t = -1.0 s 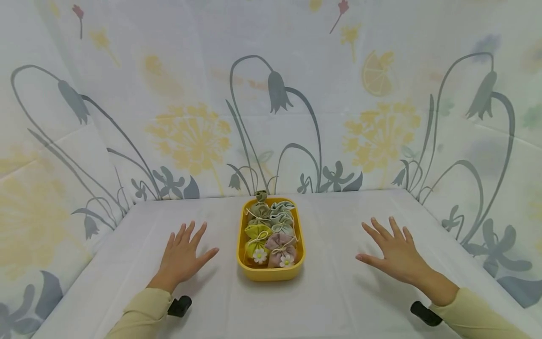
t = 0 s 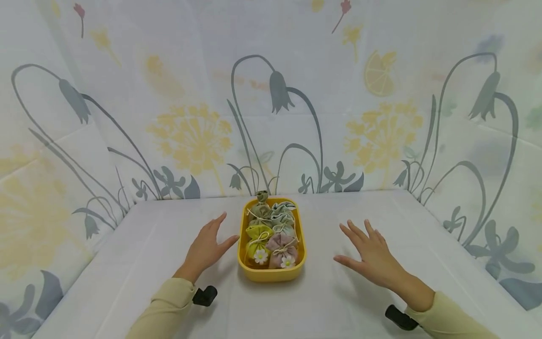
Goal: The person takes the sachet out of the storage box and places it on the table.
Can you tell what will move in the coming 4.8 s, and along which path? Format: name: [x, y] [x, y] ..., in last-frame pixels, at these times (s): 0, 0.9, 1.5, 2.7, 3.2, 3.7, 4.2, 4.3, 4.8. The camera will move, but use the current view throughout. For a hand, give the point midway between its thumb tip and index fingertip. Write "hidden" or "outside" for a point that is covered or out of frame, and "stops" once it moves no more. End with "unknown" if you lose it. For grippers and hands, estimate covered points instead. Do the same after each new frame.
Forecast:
pink sachet: [283, 250] [283, 250] [283, 250] [283, 250] [282, 254] [282, 250] [288, 244] [294, 246] [323, 250]
left hand: [235, 224] [243, 230] stops
right hand: [339, 241] [317, 239] [306, 236] [285, 242] [283, 245] [287, 235] [296, 229] [302, 229] [330, 231]

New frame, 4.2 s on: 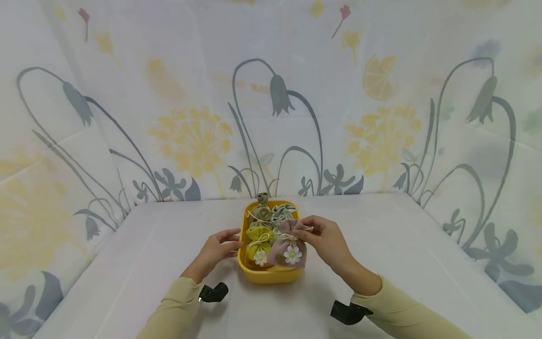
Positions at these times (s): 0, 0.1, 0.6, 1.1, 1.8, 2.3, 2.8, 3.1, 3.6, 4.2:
pink sachet: [288, 246] [294, 248] [323, 251] [333, 246] [334, 230] [335, 215] [334, 208] [330, 206] [322, 214] [322, 212]
right hand: [296, 230] [302, 231] [330, 233] [342, 228] [342, 211] [344, 197] [342, 191] [339, 190] [328, 199] [329, 201]

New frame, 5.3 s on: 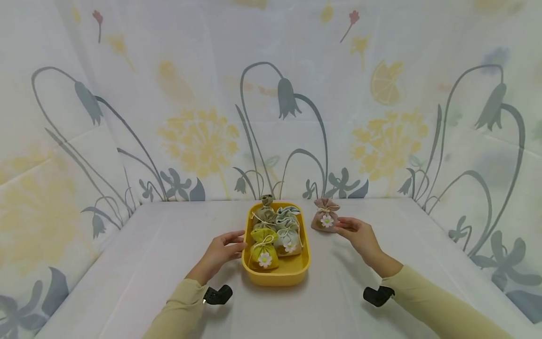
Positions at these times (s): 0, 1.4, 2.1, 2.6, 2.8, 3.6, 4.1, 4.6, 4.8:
pale blue-green sachet: [287, 240] [287, 240] [288, 242] [287, 241] [288, 238] [297, 233] [313, 242] [333, 242] [338, 241]
right hand: [338, 222] [297, 221] [289, 223] [291, 223] [293, 220] [308, 214] [324, 221] [342, 220] [347, 219]

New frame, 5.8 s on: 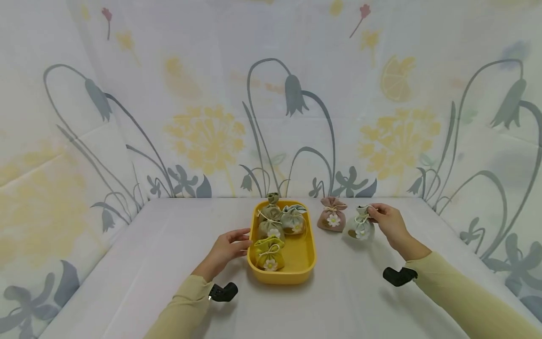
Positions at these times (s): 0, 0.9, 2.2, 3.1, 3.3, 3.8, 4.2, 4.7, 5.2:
right hand: [368, 206] [370, 203] [369, 216] [337, 218] [328, 217] [317, 210] [308, 208] [297, 209] [296, 207]

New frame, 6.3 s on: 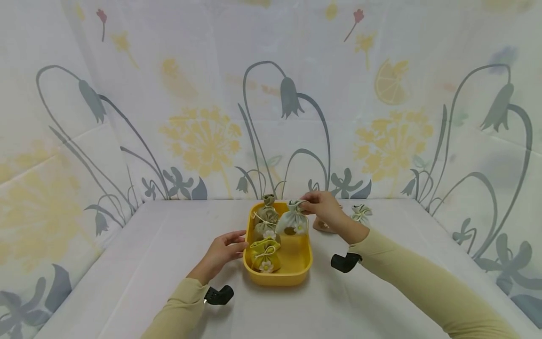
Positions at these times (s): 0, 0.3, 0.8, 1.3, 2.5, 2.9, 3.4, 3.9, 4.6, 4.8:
pale blue-green sachet: [292, 220] [300, 226] [321, 229] [331, 229] stops
right hand: [302, 203] [309, 206] [330, 209] [340, 210] [345, 215] [340, 221] [323, 228] [302, 235] [281, 239] [277, 239]

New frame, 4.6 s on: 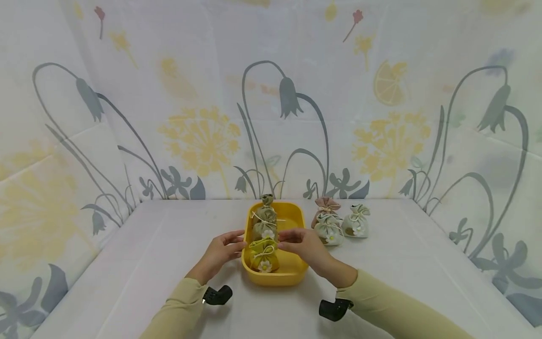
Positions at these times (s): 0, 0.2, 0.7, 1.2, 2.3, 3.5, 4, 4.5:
yellow sachet: [263, 256] [263, 256] [262, 259] [264, 257] [291, 251] [333, 249] stops
right hand: [280, 239] [276, 238] [270, 245] [274, 242] [304, 229] [346, 228] stops

